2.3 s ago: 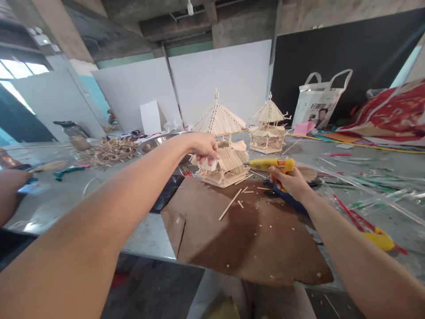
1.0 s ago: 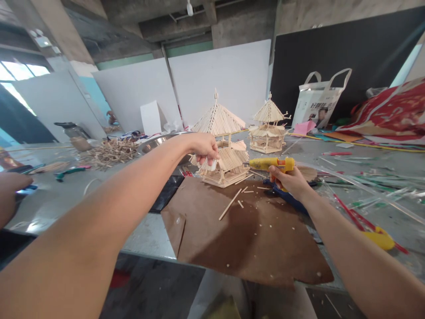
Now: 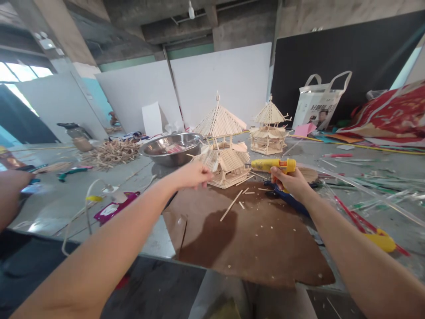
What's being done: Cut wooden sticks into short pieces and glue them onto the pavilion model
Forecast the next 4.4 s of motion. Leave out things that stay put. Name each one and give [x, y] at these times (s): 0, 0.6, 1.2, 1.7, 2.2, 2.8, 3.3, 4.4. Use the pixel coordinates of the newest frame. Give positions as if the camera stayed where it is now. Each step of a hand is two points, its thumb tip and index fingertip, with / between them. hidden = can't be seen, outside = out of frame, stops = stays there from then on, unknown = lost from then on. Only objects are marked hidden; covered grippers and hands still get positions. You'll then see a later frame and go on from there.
left hand: [215, 180]/[210, 186] [226, 181]/[223, 178] [222, 176]/[220, 183] [210, 176]/[206, 178] unknown

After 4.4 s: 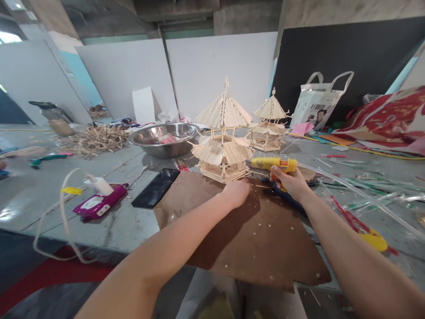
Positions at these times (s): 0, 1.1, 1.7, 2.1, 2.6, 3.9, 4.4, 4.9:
yellow hot glue gun: [275, 165] [272, 168] [271, 168] [272, 167] [272, 167] [269, 171] stops
left hand: [247, 192]/[247, 192] [236, 178]/[233, 182] [237, 176]/[232, 182] [235, 175]/[236, 181] [237, 179]/[239, 177] [229, 171]/[226, 178] stops
right hand: [271, 167]/[273, 176] [267, 170]/[269, 178] [266, 171]/[268, 180] [267, 170]/[269, 178] [267, 170]/[269, 178] [262, 176]/[265, 179] [261, 177]/[261, 178] [260, 177]/[260, 177]

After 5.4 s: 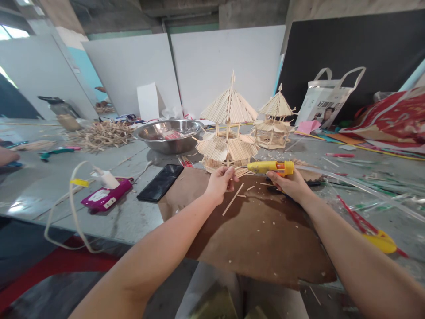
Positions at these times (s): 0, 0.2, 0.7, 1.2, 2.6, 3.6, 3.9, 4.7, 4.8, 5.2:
yellow hot glue gun: [273, 167] [273, 167] [275, 167] [273, 168] hidden [280, 164] [280, 164] [287, 161] stops
short wooden stick piece: [239, 168] [239, 168] [239, 168] [239, 169] [225, 144] [232, 137] [234, 137] [238, 141] stops
left hand: [236, 167]/[232, 175] [235, 167]/[232, 174] [235, 166]/[232, 174] [236, 166]/[232, 175] [223, 147]/[219, 152] [229, 148]/[226, 152] [229, 148]/[227, 153] stops

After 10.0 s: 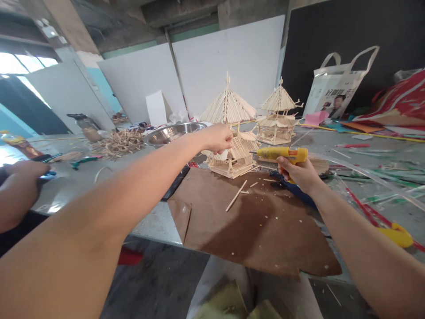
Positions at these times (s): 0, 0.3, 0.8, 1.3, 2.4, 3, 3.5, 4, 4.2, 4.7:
large wooden stick pavilion model: [229, 129] [229, 129] [229, 129] [229, 129] [226, 132] [222, 131] [219, 130] [216, 129] stops
left hand: [230, 149]/[225, 152] [230, 149]/[226, 152] [235, 147]/[224, 150] [224, 159]/[217, 166] [226, 166]/[225, 168] [212, 162]/[211, 162] unknown

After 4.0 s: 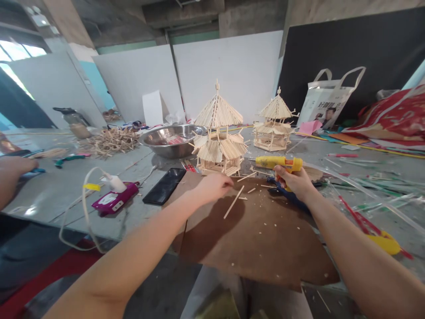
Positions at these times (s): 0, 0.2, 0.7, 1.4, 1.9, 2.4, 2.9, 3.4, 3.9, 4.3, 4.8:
short wooden stick piece: [252, 191] [252, 191] [252, 191] [252, 191] [246, 182] [240, 173] [243, 169] stops
left hand: [229, 187]/[232, 188] [242, 198]/[244, 197] [241, 193]/[241, 194] [240, 188]/[244, 188] [255, 189]/[250, 192] [240, 176]/[244, 172] [242, 172]/[242, 177] stops
right hand: [274, 166]/[278, 174] [274, 166]/[277, 173] [273, 167]/[276, 174] [274, 166]/[277, 174] [273, 166]/[275, 174] [271, 168]/[275, 176] [269, 168]/[271, 173] [266, 171]/[270, 178] stops

